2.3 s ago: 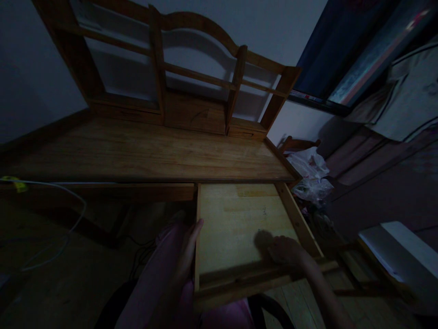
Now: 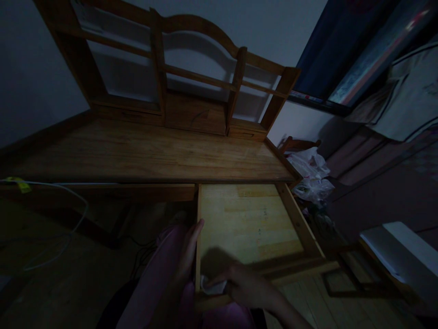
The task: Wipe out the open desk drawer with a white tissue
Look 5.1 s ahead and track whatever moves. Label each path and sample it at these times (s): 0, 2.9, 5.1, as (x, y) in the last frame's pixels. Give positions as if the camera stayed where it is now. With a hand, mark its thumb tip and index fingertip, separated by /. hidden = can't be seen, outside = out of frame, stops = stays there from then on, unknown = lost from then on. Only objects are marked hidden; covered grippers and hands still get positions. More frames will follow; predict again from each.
white tissue: (213, 286) hidden (226, 280)

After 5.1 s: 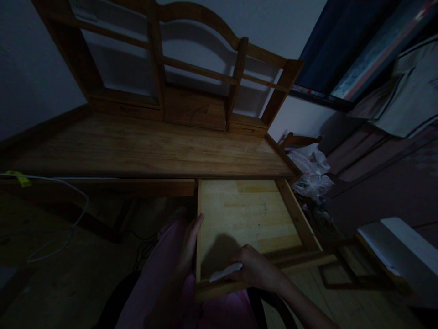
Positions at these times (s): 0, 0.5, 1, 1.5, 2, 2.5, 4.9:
white tissue: (225, 272) (239, 241) (216, 277) (234, 235) (212, 275) (229, 241) (234, 268)
right hand: (228, 279)/(228, 277) (239, 241)/(238, 242) (224, 282)/(214, 281) (234, 241)/(231, 236) (214, 284)/(208, 279) (229, 242)/(228, 242) (233, 277)/(228, 274)

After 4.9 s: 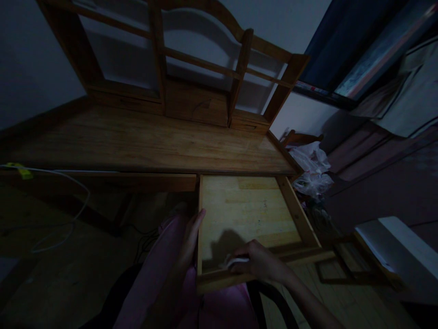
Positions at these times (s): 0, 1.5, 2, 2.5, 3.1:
white tissue: (235, 262) (255, 234) (248, 256) (253, 243) (268, 230)
right hand: (234, 271)/(229, 267) (255, 227)/(252, 230) (248, 258)/(247, 262) (255, 244)/(248, 242) (270, 225)/(267, 217)

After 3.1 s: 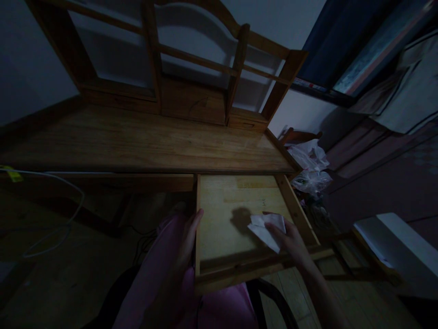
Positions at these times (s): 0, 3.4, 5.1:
white tissue: (267, 229) (214, 269) (324, 222)
right hand: (269, 224)/(266, 217) (216, 264)/(218, 276) (328, 220)/(325, 228)

